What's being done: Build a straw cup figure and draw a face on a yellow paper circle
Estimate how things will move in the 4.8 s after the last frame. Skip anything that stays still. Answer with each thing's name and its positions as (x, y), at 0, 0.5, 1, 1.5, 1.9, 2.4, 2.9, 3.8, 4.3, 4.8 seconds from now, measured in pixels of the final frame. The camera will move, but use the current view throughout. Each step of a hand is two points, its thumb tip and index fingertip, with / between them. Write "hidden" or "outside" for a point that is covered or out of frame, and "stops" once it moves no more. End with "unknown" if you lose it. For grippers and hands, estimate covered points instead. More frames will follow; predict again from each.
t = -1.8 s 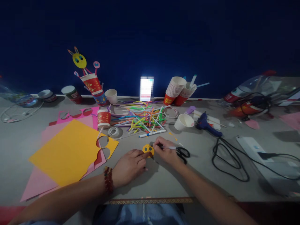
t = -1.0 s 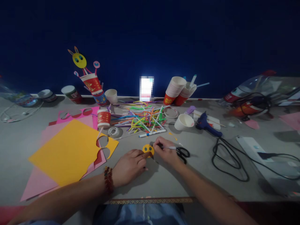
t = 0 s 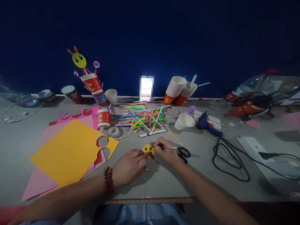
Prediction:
right hand: (163, 146)/(164, 150) (164, 146)/(165, 150) (163, 142)/(164, 144) (162, 151)/(162, 153) (162, 151)/(162, 155) stops

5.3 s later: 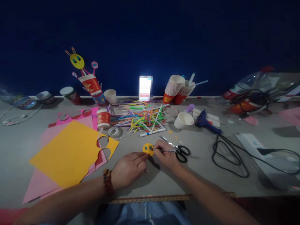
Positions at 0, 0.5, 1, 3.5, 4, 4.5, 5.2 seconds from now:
yellow paper circle with face: (148, 149) (148, 149) (149, 149) (151, 156) stops
thin black pen: (164, 151) (164, 150) (166, 149) hidden (177, 170) (173, 160) (167, 149)
left hand: (154, 170)/(152, 167) (154, 170)/(152, 168) (154, 169)/(152, 168) (164, 210)/(181, 194) (167, 174)/(178, 181) (165, 165)/(172, 171) (157, 151)/(155, 160)

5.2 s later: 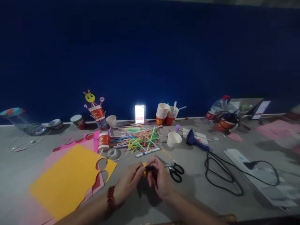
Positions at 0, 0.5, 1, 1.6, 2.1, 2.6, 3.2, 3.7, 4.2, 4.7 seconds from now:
thin black pen: (161, 166) (172, 160) (170, 156) (173, 154) stops
white marker with black tip: hidden hidden hidden hidden (163, 144) (157, 158) (158, 160) (158, 166) stops
white marker cap: hidden hidden hidden hidden (151, 155) (143, 172) (140, 186) stops
left hand: (151, 166)/(150, 177) (143, 173)/(147, 172) (143, 176)/(146, 177) (142, 173)/(143, 177) (147, 173)/(149, 165) (153, 174)/(152, 181) (147, 188)/(150, 186) (149, 189)/(149, 187) stops
right hand: (159, 162)/(154, 167) (183, 157)/(169, 151) (182, 160)/(173, 159) (183, 109)/(183, 108) (178, 132)/(176, 134) (151, 161)/(152, 170) (154, 164)/(158, 166) (156, 165)/(157, 169) stops

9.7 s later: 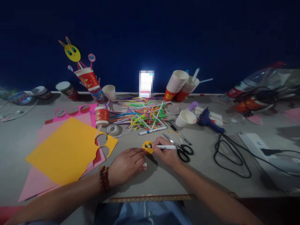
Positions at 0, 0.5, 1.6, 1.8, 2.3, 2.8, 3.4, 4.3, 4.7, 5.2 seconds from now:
right hand: (161, 146)/(162, 150) (164, 142)/(165, 143) (164, 145)/(165, 149) stops

